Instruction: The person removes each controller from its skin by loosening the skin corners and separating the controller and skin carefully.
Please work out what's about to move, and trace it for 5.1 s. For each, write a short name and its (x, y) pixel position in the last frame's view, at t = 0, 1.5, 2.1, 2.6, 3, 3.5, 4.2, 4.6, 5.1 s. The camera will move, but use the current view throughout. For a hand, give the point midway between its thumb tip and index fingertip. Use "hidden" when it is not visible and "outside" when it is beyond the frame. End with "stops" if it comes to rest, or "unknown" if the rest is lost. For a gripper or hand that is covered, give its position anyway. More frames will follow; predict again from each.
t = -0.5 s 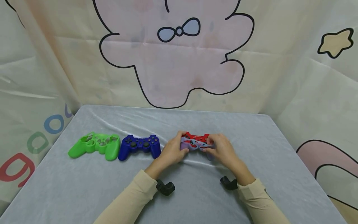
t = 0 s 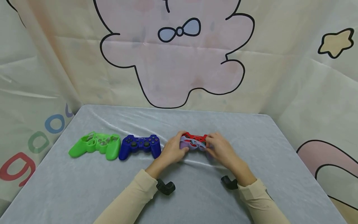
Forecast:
left hand: (190, 140) (188, 150) (191, 150) (192, 149) (191, 150) (187, 146) (187, 147) (187, 143) (190, 144)
right hand: (210, 150) (208, 150) (207, 150) (207, 151) (207, 150) (209, 147) (211, 144) (214, 142) (213, 141)

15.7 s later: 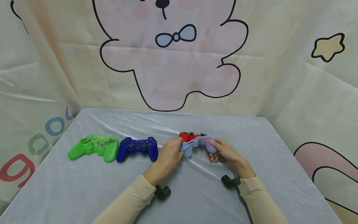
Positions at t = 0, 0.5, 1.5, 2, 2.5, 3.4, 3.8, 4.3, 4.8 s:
left hand: (184, 149) (184, 148) (192, 148) (183, 139) stops

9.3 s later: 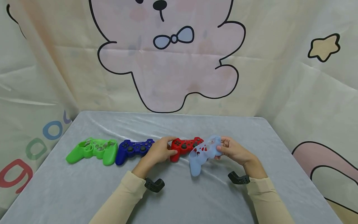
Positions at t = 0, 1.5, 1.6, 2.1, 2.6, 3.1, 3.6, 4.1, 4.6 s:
translucent light blue controller skin: (205, 151) (197, 137) (196, 138) (195, 139) (193, 138) (194, 138) (197, 135) stops
left hand: (179, 146) (185, 132) (184, 132) (183, 136) (181, 133) (185, 133) (183, 133) (185, 134) (187, 134)
right hand: (217, 148) (213, 138) (213, 136) (213, 134) (212, 137) (211, 136) (215, 132) stops

